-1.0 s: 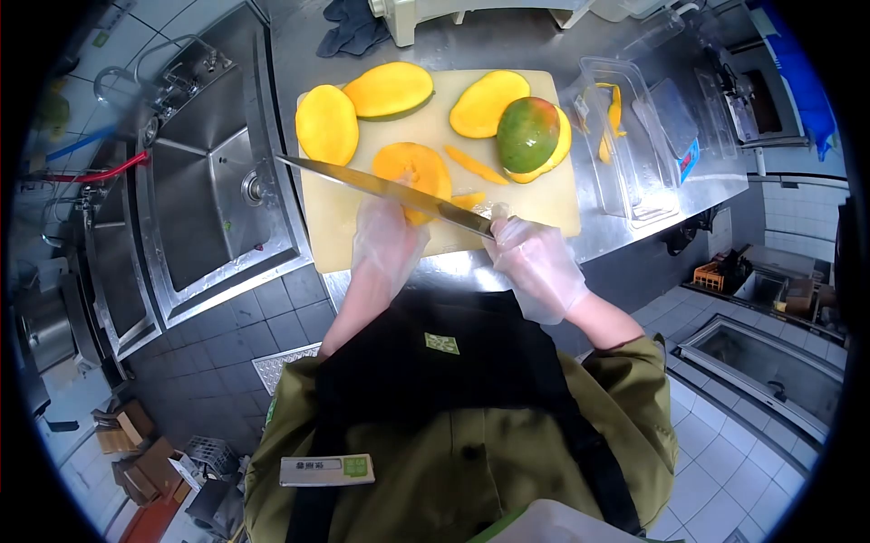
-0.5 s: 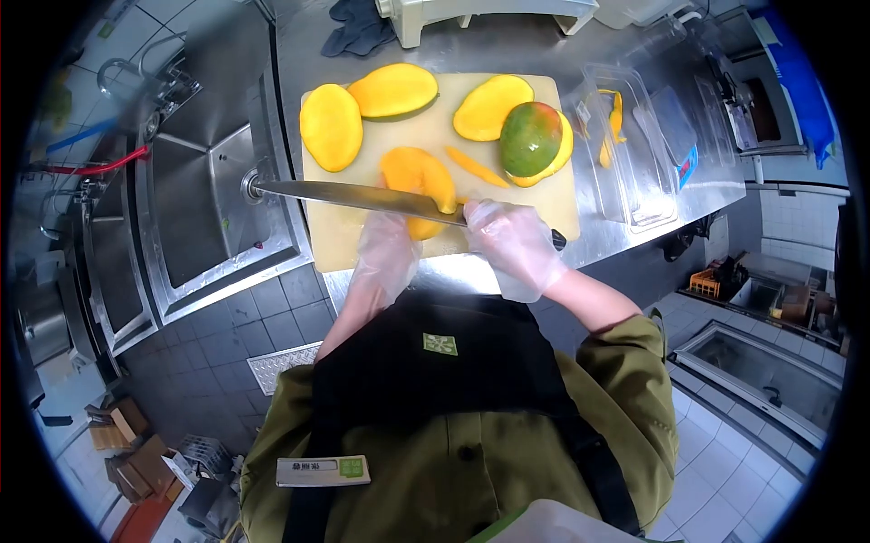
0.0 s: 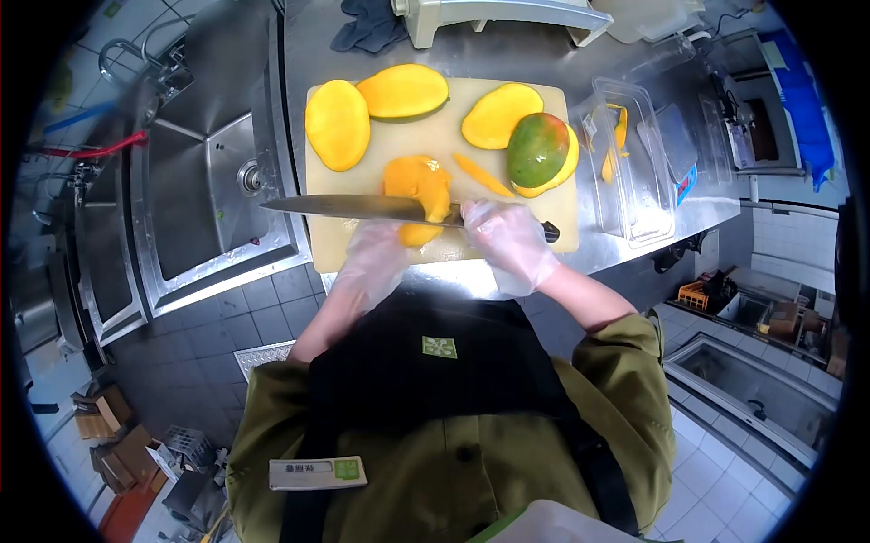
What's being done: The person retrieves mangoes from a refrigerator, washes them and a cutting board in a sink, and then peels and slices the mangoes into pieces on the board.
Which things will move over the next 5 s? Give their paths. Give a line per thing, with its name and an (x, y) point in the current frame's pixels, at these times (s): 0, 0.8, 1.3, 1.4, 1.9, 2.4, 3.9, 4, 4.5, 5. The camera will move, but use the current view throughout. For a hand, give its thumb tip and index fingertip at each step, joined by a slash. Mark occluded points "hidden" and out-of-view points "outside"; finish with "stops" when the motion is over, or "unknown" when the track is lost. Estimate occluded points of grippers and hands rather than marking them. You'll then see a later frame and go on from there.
long kitchen knife with black handle: (401, 209) (405, 197) (428, 169) (435, 168) (406, 219) (399, 195) (428, 196) (421, 199) (407, 182) (430, 154)
peeled mango core: (415, 198) (393, 213) (394, 226) (393, 222) (419, 215) (426, 232) (414, 205) (416, 203) (425, 205) (420, 198)
cut mango slices: hidden (432, 195) (438, 206) (441, 206) (455, 177) stops
left hand: (403, 200)/(406, 187) (389, 215)/(392, 197) (387, 232)/(387, 201) (389, 228)/(388, 200) (411, 224)/(407, 212) (419, 232)/(407, 217) (412, 214)/(413, 205) (429, 221)/(416, 211) (429, 220)/(433, 207) (426, 223)/(432, 213)
right hand: (485, 222)/(483, 218) (475, 212)/(475, 206) (468, 205)/(482, 213) (471, 206)/(485, 216) (482, 236)/(482, 230) (467, 203)/(470, 201) (471, 232)/(486, 230) (468, 243)/(484, 240) (467, 242)/(465, 233) (464, 210)/(467, 205)

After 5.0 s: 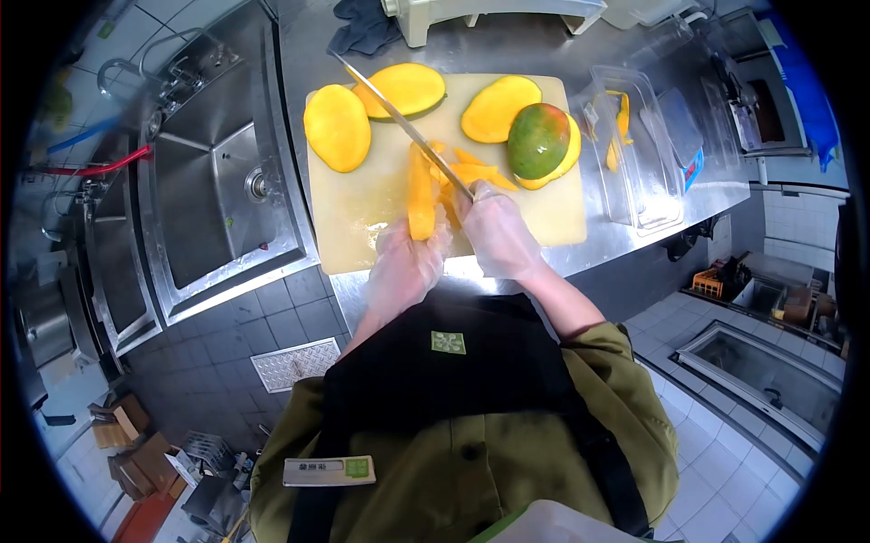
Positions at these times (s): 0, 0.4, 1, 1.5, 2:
long kitchen knife with black handle: (428, 151) (397, 194) (428, 159) (416, 215) (414, 227)
peeled mango core: (420, 195) (412, 196) (422, 205) (382, 232) (372, 247)
left hand: (427, 219)/(433, 209) (429, 217)/(433, 209) (404, 219)/(419, 210) (370, 237)/(366, 221) (360, 247)/(357, 237)
right hand: (466, 204)/(468, 200) (463, 235)/(461, 224) (479, 205)/(489, 204) (478, 258)/(474, 254) (463, 254)/(460, 244)

